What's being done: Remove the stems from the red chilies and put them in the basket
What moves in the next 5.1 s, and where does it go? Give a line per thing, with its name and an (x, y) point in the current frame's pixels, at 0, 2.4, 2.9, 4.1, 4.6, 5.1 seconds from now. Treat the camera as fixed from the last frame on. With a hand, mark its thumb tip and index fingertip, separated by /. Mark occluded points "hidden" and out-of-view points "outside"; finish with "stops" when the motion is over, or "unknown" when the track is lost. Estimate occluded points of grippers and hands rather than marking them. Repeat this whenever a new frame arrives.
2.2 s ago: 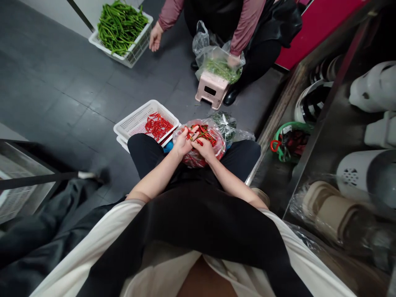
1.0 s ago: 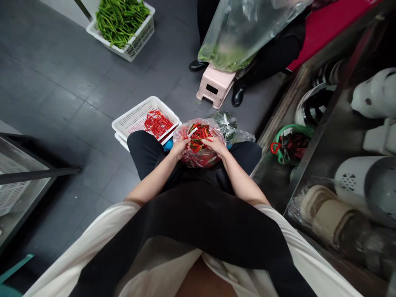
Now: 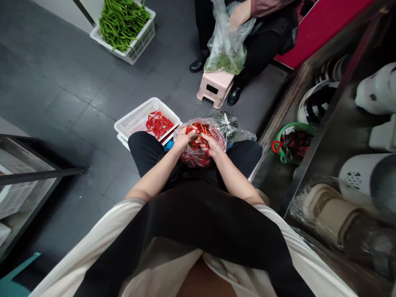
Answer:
left hand: (196, 130)/(195, 129) (202, 141)/(197, 138) (202, 138)/(198, 141) (198, 146)/(196, 144) (196, 140)/(192, 140) (206, 137)/(203, 139)
right hand: (200, 132)/(199, 138) (202, 135)/(206, 134) (201, 131)/(201, 132) (198, 140)/(198, 137) (199, 132)/(203, 137) (200, 123)/(198, 134)

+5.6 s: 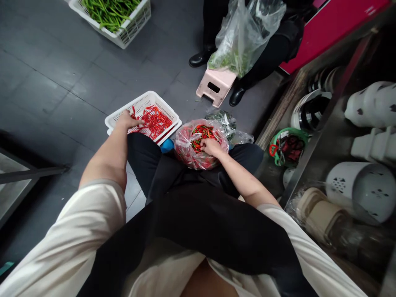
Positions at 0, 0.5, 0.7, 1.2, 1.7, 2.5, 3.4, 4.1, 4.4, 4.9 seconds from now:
handful of red chilies: (134, 116) (140, 124) hidden hidden hidden hidden hidden hidden hidden hidden
handful of red chilies: hidden hidden hidden (202, 137) (199, 140) (198, 135) (202, 143) (201, 146) (196, 138) (194, 146)
left hand: (143, 122)/(130, 113) (194, 148)/(193, 150) (191, 150)/(191, 150) (206, 135)/(204, 136) (206, 136)/(201, 139) (204, 136)/(200, 140) (206, 146)/(205, 146) (206, 151)/(204, 151) (201, 142)/(197, 148) (198, 147)/(197, 151)
right hand: (201, 148)/(201, 146) (202, 154)/(201, 149) (205, 148)/(207, 149) (207, 139)/(206, 145) (205, 142)/(207, 143) (203, 143)/(203, 149) (202, 144)/(206, 145) (207, 138)/(210, 149) (207, 144)/(209, 144) (210, 138)/(212, 132)

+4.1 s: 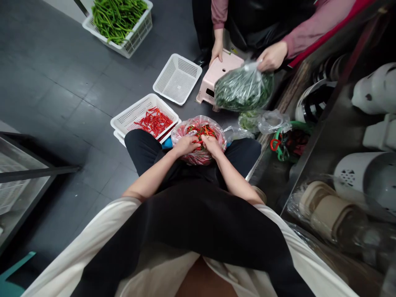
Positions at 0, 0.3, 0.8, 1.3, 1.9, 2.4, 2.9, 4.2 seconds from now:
handful of red chilies: (196, 140) (190, 133) (190, 142) (188, 136) (188, 130) (187, 130) hidden (184, 130)
left hand: (200, 145)/(198, 146) (195, 137)/(192, 143) (194, 143)/(193, 147) (198, 137)/(194, 138) (196, 126)/(191, 132) (195, 125)/(191, 130) unknown
right hand: (201, 133)/(204, 143) (202, 140)/(205, 140) (207, 135)/(209, 129) (203, 139)/(203, 137) (198, 139)/(200, 140) (195, 133)/(199, 139) (201, 138)/(203, 133) (201, 134)/(204, 137)

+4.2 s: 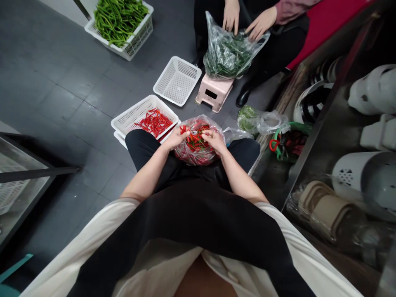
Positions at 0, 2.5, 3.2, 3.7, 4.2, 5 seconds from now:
left hand: (193, 133)/(191, 135) (186, 134)/(187, 131) (203, 144)/(202, 136) (197, 140)/(197, 138) (201, 145)/(203, 136) (200, 148)/(200, 130)
right hand: (201, 134)/(204, 137) (190, 152)/(192, 145) (201, 136)/(206, 138) (202, 132)/(203, 137) (196, 138)/(201, 139) (197, 145)/(195, 145)

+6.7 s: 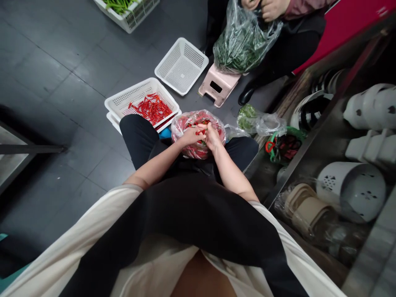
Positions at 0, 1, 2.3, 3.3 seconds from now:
handful of red chilies: (199, 132) (202, 129) (194, 126) (192, 128)
right hand: (210, 119)/(199, 126) (205, 127)/(212, 131) (202, 134)/(206, 135) (203, 133)/(203, 135)

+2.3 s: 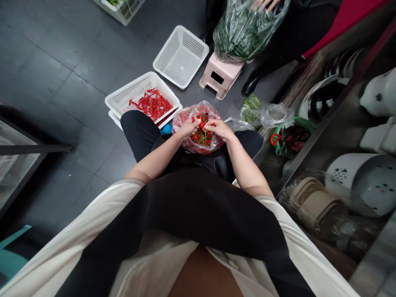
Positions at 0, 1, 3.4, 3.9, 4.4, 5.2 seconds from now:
handful of red chilies: (194, 120) (192, 123) (174, 107) hidden hidden hidden
left hand: (204, 120)/(198, 125) (201, 122)/(198, 128) (178, 100)/(176, 105) (142, 94)/(132, 86) (188, 137)/(188, 137) (208, 130)/(206, 128)
right hand: (203, 129)/(206, 129) (203, 127)/(204, 130) (203, 131)/(202, 132) (194, 141)/(188, 137) (204, 134)/(201, 132) (208, 118)/(209, 118)

